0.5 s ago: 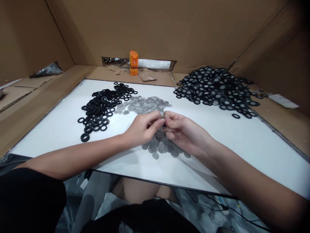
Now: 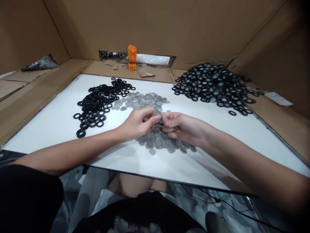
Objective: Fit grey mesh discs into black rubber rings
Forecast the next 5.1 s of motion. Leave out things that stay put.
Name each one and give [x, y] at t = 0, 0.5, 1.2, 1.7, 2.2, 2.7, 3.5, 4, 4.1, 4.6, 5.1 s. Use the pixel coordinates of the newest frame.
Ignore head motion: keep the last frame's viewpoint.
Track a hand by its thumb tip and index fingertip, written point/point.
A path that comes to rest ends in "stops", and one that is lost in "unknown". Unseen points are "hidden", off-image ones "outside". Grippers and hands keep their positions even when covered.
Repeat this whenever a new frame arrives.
black rubber ring with grey mesh disc: [161, 118] [159, 116] [155, 115] [151, 110] [149, 108] [148, 109] [144, 109] [147, 105] [147, 105] [147, 110] [150, 111]
left hand: [163, 115]/[153, 123] [161, 114]/[149, 121] [158, 112]/[149, 119] [154, 104]/[147, 112] [149, 106]/[144, 110] [151, 107]/[144, 111] [147, 105]/[139, 111] [147, 102]/[139, 112] [148, 104]/[139, 113] [151, 105]/[139, 116] [151, 108]/[139, 118]
right hand: [159, 125]/[167, 122] [155, 119]/[163, 117] [152, 123]/[160, 119] [150, 115]/[156, 112] [146, 112]/[154, 111] [146, 115]/[153, 114] [142, 107]/[149, 111] [148, 104]/[150, 104] [148, 103]/[148, 105] [146, 109]/[146, 112] [145, 115]/[149, 118]

